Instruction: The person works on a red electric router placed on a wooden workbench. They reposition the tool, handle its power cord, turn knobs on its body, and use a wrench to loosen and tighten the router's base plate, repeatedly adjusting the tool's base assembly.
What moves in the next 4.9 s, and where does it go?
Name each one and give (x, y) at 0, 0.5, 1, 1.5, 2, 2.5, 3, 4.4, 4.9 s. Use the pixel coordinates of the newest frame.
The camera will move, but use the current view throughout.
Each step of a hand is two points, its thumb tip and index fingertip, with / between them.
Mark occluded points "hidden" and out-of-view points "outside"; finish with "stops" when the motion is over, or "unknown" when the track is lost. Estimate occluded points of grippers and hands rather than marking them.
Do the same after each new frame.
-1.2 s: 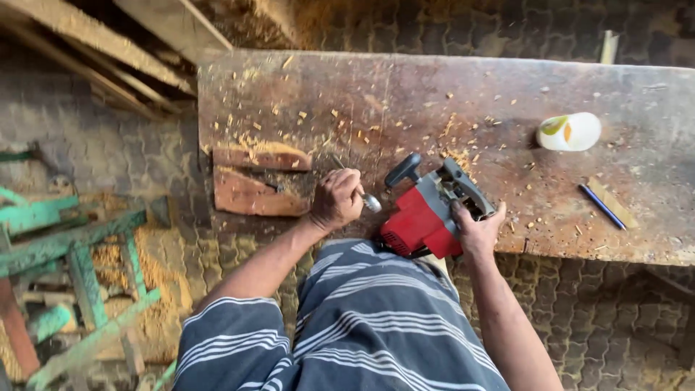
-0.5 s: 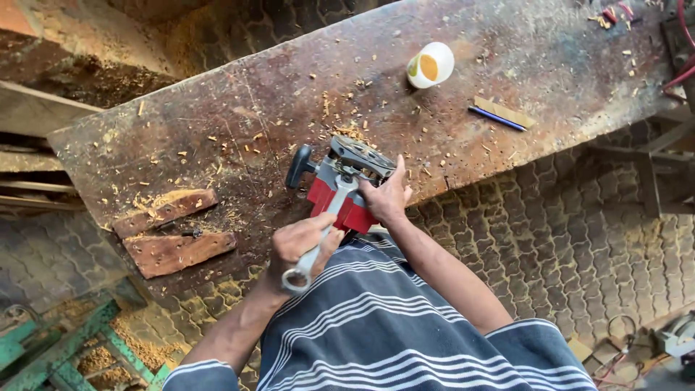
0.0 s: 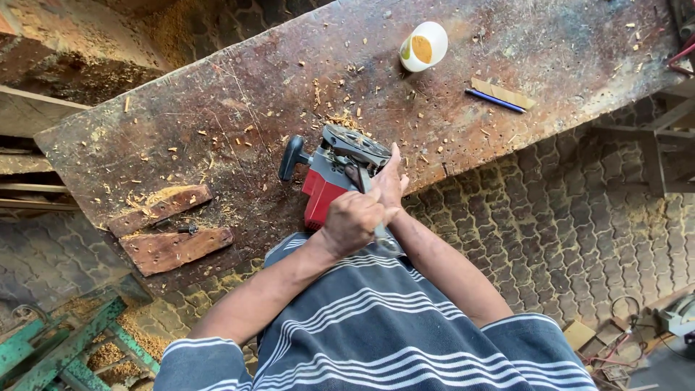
silver combination wrench: (377, 213) (388, 211) (280, 167) (305, 210) (363, 203) (275, 162) (330, 209) (306, 209) (342, 207)
left hand: (397, 214)/(375, 219) (404, 210)/(391, 199) (281, 158)/(284, 167) (316, 211)/(321, 213) (383, 197)/(365, 208) (268, 156)/(278, 159) (344, 209)/(333, 217) (314, 205)/(313, 208) (362, 210)/(347, 212)

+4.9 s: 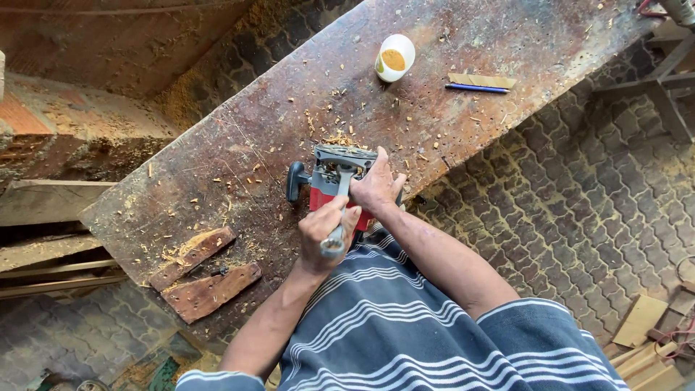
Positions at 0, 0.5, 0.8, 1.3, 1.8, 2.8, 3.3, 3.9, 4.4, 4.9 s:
red electric router: (337, 185) (335, 178) (337, 189) (340, 191) (337, 182) (345, 178) (345, 173) (354, 201) (363, 201) (377, 228)
silver combination wrench: (339, 210) (343, 196) (280, 196) (268, 191) (349, 203) (288, 185) (282, 182) (295, 205) (335, 325) (389, 330)
left hand: (358, 209)/(345, 214) (363, 193)/(352, 201) (278, 191)/(289, 188) (251, 187)/(259, 196) (368, 203)/(354, 212) (289, 181)/(303, 172) (279, 178)/(294, 174) (288, 196)/(298, 200) (321, 343)/(328, 318) (367, 351)/(385, 326)
right hand: (348, 179)/(385, 148) (342, 179)/(384, 147) (341, 182)/(380, 150) (342, 182)/(382, 151) (343, 178)/(384, 149) (352, 183)/(388, 148) (350, 181)/(385, 146) (359, 189)/(394, 153) (406, 194)/(411, 154) (409, 295)/(379, 289)

